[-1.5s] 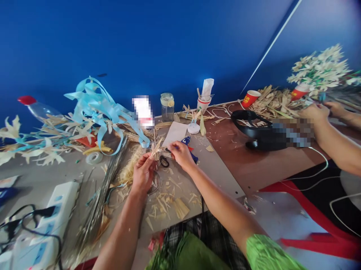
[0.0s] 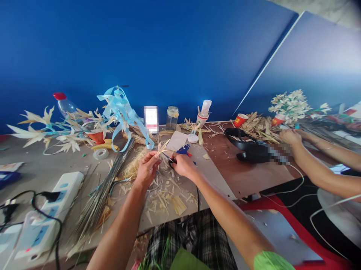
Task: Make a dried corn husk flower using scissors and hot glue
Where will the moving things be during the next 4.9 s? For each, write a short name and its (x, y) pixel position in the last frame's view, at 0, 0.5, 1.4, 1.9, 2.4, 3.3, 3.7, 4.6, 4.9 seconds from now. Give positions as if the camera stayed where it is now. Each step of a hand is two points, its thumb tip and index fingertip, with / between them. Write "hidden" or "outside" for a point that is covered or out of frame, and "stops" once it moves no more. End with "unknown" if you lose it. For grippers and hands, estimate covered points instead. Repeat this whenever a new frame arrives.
corn husk flower: (161, 149) (161, 149) (167, 151) (166, 151) (162, 148) (165, 152) (165, 153) (167, 153) (167, 157)
black-handled scissors: (170, 160) (181, 157) (173, 144) (172, 144) (175, 148) (179, 158) (177, 157) (184, 155) (185, 158)
right hand: (173, 164)/(171, 160) (180, 160)/(178, 158) (167, 147)/(172, 139) (167, 148)/(172, 141) (172, 152)/(170, 148) (178, 166)/(176, 163) (175, 164)/(175, 164) (184, 162)/(180, 160) (187, 165)/(181, 163)

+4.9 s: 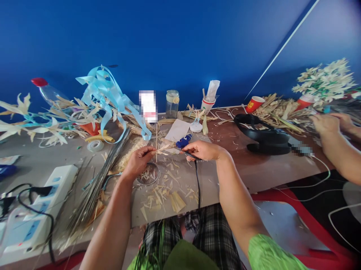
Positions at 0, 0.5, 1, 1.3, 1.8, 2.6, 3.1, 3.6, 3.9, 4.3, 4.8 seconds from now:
corn husk flower: (163, 149) (162, 155) (162, 157) (162, 157) (160, 145) (160, 144) (162, 149) (160, 145) (157, 143) (160, 146) (159, 151)
black-handled scissors: (184, 151) (187, 155) (188, 159) (188, 157) (175, 144) (165, 159) stops
right hand: (186, 159)/(179, 156) (190, 162)/(184, 159) (193, 166)/(186, 162) (192, 163)/(186, 160) (172, 149)/(172, 147) (168, 138)/(163, 139) (169, 137)/(170, 141) (168, 139)/(171, 141) (167, 138)/(167, 144) (163, 143)/(162, 145) (166, 149)/(166, 148)

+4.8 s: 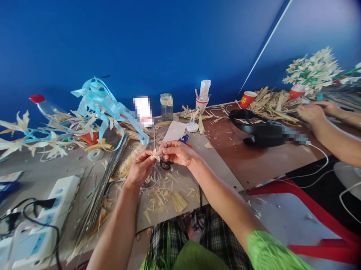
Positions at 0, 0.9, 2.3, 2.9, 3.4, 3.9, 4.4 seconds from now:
corn husk flower: (157, 154) (160, 154) (153, 149) (153, 147) (150, 148) (150, 147) (153, 149)
blue hot glue gun: (185, 140) (185, 140) (182, 143) (186, 141) (195, 143) (186, 147) (184, 146)
left hand: (155, 157)/(154, 155) (157, 159)/(156, 156) (152, 156)/(149, 154) stops
right hand: (163, 151)/(163, 150) (165, 149)/(165, 145) (184, 149)/(189, 144) (190, 147)/(189, 141) (191, 155)/(186, 151) (184, 160)/(179, 158) (182, 159)/(178, 159)

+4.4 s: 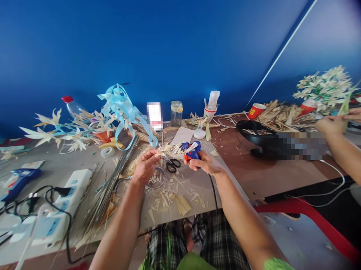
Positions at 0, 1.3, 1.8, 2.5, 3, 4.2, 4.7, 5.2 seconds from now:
left hand: (159, 156)/(157, 155) (159, 155)/(158, 155) (159, 155)/(158, 154) (156, 155)/(154, 154) (158, 156)/(156, 156) (165, 161)/(163, 162) (166, 157)/(167, 160) (167, 157)/(167, 157)
right hand: (190, 162)/(186, 162) (189, 162)/(189, 165) (188, 163)/(186, 164) (197, 154)/(199, 148) (187, 152)/(184, 151) (164, 158)/(167, 162) (166, 154)/(167, 160) (166, 156)/(163, 157)

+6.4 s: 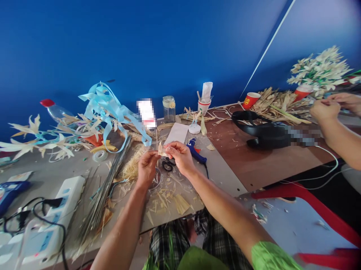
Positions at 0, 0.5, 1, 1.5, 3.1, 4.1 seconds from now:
corn husk flower: (161, 151) (156, 146) (159, 151) (161, 149) (147, 148) (159, 151)
left hand: (160, 155)/(159, 155) (155, 153)/(154, 152) (158, 152)/(157, 152) (158, 154)/(158, 151) (151, 151)/(153, 154) unknown
right hand: (167, 148)/(166, 149) (181, 136)/(183, 144) (159, 155)/(159, 152) (161, 153)/(162, 155) (165, 152)/(165, 153) (166, 147)/(166, 155)

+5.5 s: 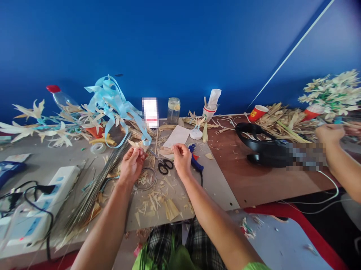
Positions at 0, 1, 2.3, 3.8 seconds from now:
corn husk flower: (136, 146) (145, 148) (158, 157) (155, 154)
left hand: (138, 148)/(138, 153) (145, 152)/(145, 156) (158, 160)/(159, 161) (154, 158)/(156, 160)
right hand: (174, 146)/(173, 148) (168, 150)/(166, 148) (164, 150)/(166, 153) (159, 160)/(158, 161)

